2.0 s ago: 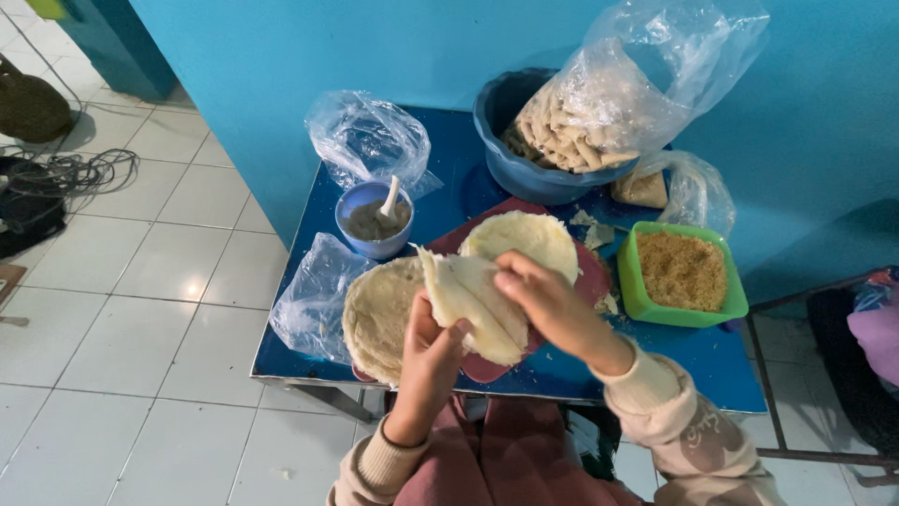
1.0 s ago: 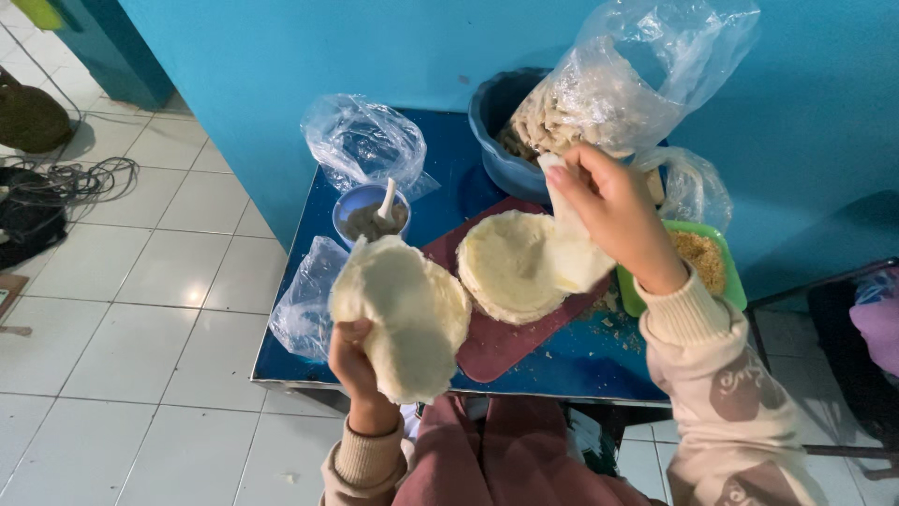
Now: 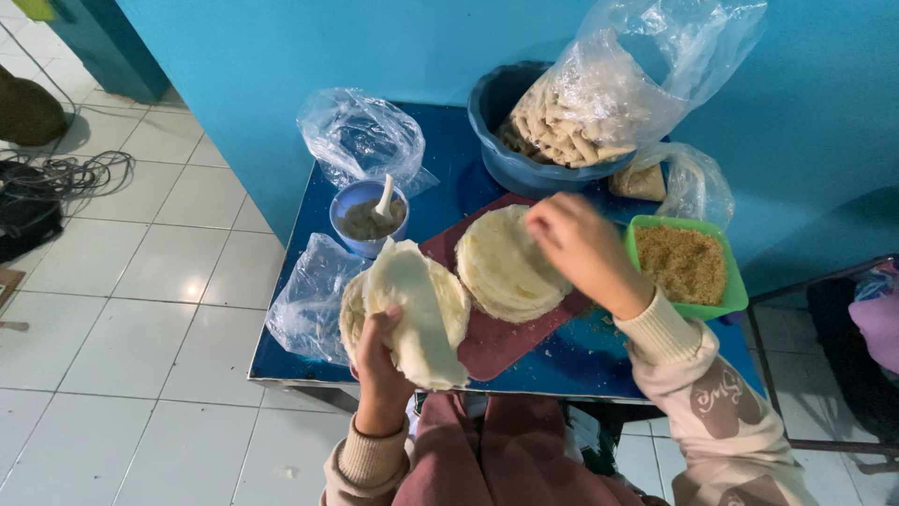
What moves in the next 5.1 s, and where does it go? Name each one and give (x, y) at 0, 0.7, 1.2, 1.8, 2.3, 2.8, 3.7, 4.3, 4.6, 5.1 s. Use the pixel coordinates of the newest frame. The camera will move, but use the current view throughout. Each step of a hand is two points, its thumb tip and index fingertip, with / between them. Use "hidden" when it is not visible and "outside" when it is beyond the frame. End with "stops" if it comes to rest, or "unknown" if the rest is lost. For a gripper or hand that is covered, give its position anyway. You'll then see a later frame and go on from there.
bunch of thin pastry wrappers: (413, 313) (423, 314) (448, 298) (466, 303) (471, 316) (468, 321) (402, 317) (419, 315) (453, 304) (445, 294)
thin round pastry wrapper: hidden hidden hidden hidden (480, 306) (482, 310) (523, 237) (512, 258) stops
left hand: (390, 318)/(403, 295) (405, 313)/(414, 291) (439, 310)/(441, 282) (461, 321)/(458, 296) (452, 338)/(442, 281) (442, 344)/(442, 285) (362, 327)/(383, 291) (381, 321)/(393, 284) (436, 307)/(438, 285) (463, 314)/(455, 291)
right hand: (532, 231)/(535, 226) (490, 283)/(498, 272) (475, 333)/(485, 304) (503, 294)/(506, 283) (484, 277)/(481, 268) (470, 286)/(474, 279) (539, 176)/(546, 185) (533, 213)/(543, 218) (536, 209)/(539, 199) (478, 325)/(480, 304)

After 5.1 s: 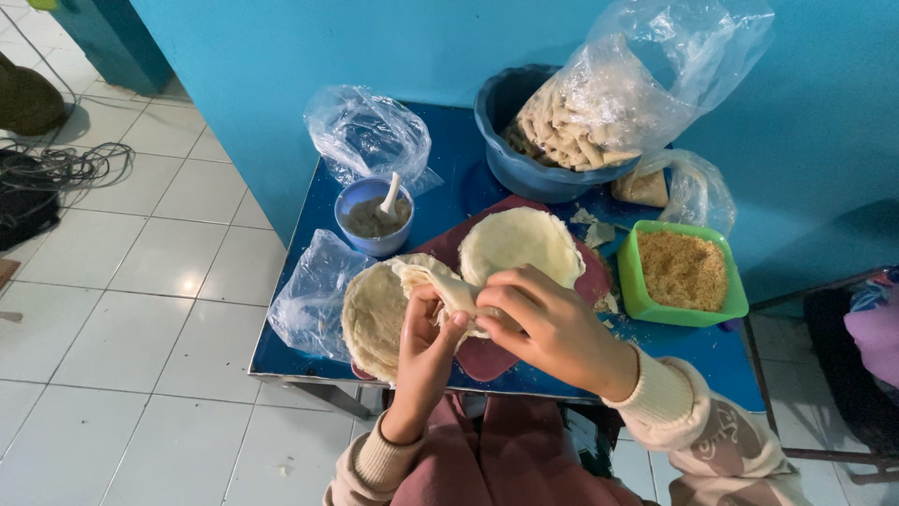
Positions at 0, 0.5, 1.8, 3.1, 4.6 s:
bunch of thin pastry wrappers: (447, 294) (457, 304) (469, 307) (432, 332) (419, 322)
thin round pastry wrapper: hidden hidden (476, 293) (586, 190) (513, 261)
left hand: (464, 314)/(456, 291) (476, 327)/(449, 289) (472, 325)/(463, 305) (401, 319)/(414, 310) (381, 300)/(392, 303)
right hand: (480, 325)/(482, 305) (479, 316)/(474, 315) (473, 271)/(482, 269) (586, 159)/(599, 163) (534, 296)/(536, 280)

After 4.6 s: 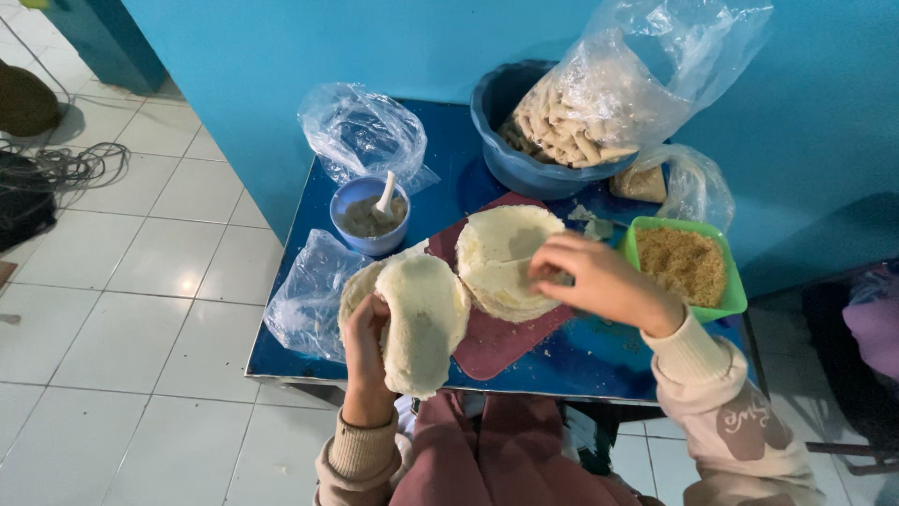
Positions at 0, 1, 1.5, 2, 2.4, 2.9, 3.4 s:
bunch of thin pastry wrappers: (417, 320) (438, 309) (456, 302) (461, 313) (456, 307) stops
left hand: (379, 299)/(390, 302) (414, 306)/(421, 272) (455, 316)/(449, 294) (459, 320)/(443, 294) (459, 320)/(442, 286) (468, 324)/(452, 287) (468, 322)/(451, 292)
right hand: (533, 294)/(535, 278) (525, 284)/(525, 271) (488, 316)/(488, 301) (485, 307)/(480, 306) (487, 322)/(470, 306) (485, 319)/(491, 306) (491, 319)/(479, 301)

